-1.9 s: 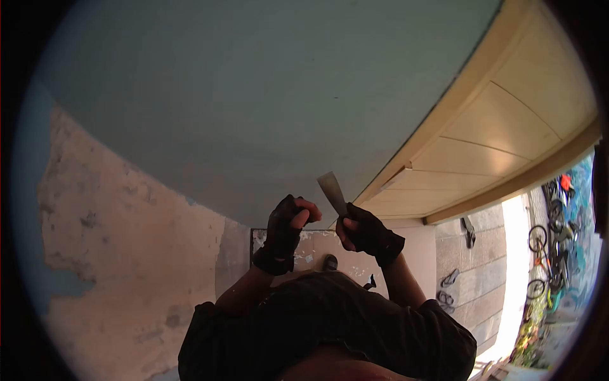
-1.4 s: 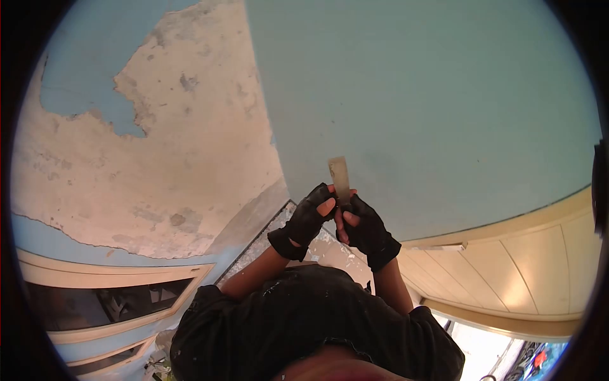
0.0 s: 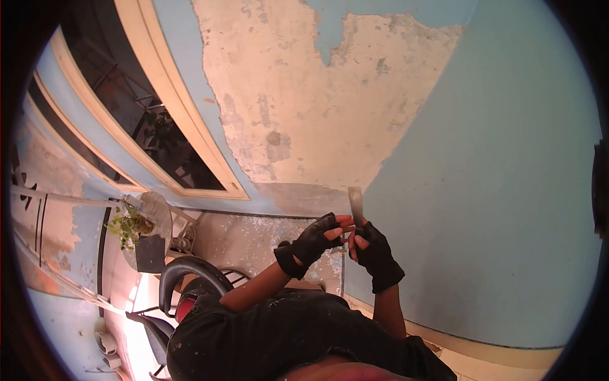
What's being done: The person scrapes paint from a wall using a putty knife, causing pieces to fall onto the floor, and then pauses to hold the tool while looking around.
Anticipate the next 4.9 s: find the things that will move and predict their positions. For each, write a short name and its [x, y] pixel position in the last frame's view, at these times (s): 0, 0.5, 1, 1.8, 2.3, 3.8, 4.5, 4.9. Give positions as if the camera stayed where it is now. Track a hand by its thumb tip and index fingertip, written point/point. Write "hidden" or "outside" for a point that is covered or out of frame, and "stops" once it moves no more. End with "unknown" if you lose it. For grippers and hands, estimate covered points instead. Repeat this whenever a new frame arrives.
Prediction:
putty knife with black handle: [359, 217] [333, 183] [289, 153] [342, 107] [325, 142] [339, 182] [376, 242] [373, 240]
left hand: [339, 227]/[349, 218] [302, 196]/[318, 196] [272, 162]/[292, 160] [345, 106]/[358, 118] [327, 140]/[340, 142] [343, 188]/[351, 191] [379, 253]/[385, 253] [376, 250]/[383, 252]
right hand: [357, 236]/[351, 222] [333, 195]/[330, 187] [292, 161]/[288, 158] [350, 126]/[338, 124] [336, 153]/[326, 152] [375, 230]/[375, 216] outside outside

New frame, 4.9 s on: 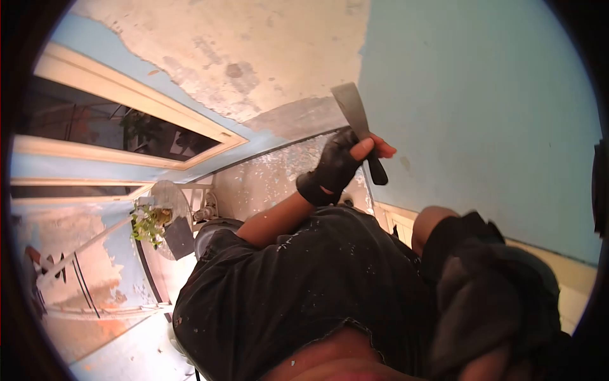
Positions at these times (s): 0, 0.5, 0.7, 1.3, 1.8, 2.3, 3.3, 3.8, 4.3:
putty knife with black handle: [362, 130] [323, 87] [284, 56] [277, 46] [286, 52] [321, 71] [399, 164] [396, 226] [363, 282]
left hand: [368, 142]/[380, 143] [326, 90]/[338, 94] [287, 59]/[300, 62] [276, 48]/[288, 53] [286, 55]/[298, 61] [314, 71]/[330, 83] [390, 192]/[397, 190] [379, 248]/[385, 244] [355, 297]/[357, 296]

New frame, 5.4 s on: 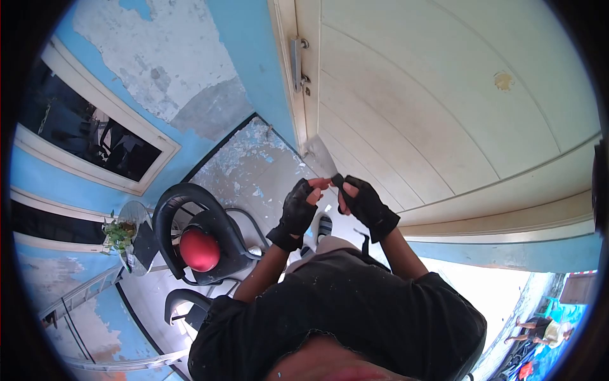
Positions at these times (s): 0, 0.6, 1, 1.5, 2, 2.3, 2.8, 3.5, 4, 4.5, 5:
putty knife with black handle: [332, 172] [340, 244] [384, 292] [405, 323] [416, 335] [440, 340] [460, 341] [498, 317] [530, 267] [538, 251] [533, 266]
left hand: [318, 189]/[323, 181] [342, 260]/[347, 242] [397, 296]/[403, 281] [412, 330]/[419, 315] [407, 362]/[406, 352] [429, 366]/[427, 363] [460, 370]/[457, 365] [497, 324]/[493, 316] [536, 268]/[531, 258] [540, 251]/[539, 245] [536, 266]/[535, 261]
right hand: [345, 181]/[335, 188] [356, 256]/[352, 259] [398, 296]/[393, 299] [418, 324]/[414, 325] [427, 338]/[423, 334] [452, 334]/[447, 334] [470, 338]/[466, 337] [506, 313]/[503, 313] [532, 265]/[526, 266] [541, 248]/[535, 250] [537, 263]/[530, 264]

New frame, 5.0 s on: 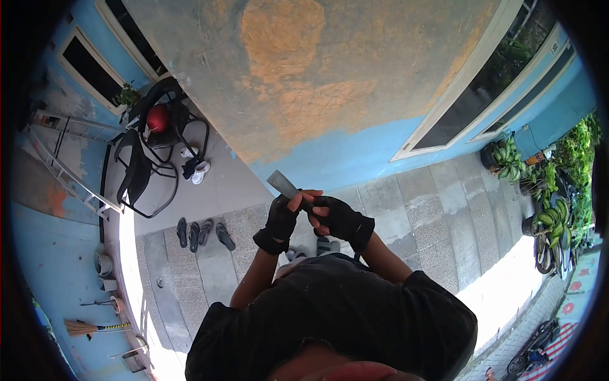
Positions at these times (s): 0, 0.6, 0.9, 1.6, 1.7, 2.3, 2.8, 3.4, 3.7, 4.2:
putty knife with black handle: [294, 194] [341, 212] [395, 200] [414, 170] [407, 162] [361, 133] [350, 135] stops
left hand: [297, 196]/[311, 199] [344, 210]/[354, 219] [397, 200]/[404, 203] [406, 169]/[418, 170] [400, 161]/[412, 163] [354, 134]/[369, 136] [347, 135]/[361, 134] stops
right hand: [317, 207]/[302, 200] [361, 226]/[352, 227] [417, 213]/[403, 212] [432, 177]/[424, 180] [423, 168]/[415, 171] [376, 140]/[375, 144] [366, 140]/[363, 142] [368, 140]/[361, 140] [365, 144]/[364, 146] [370, 141]/[369, 144]

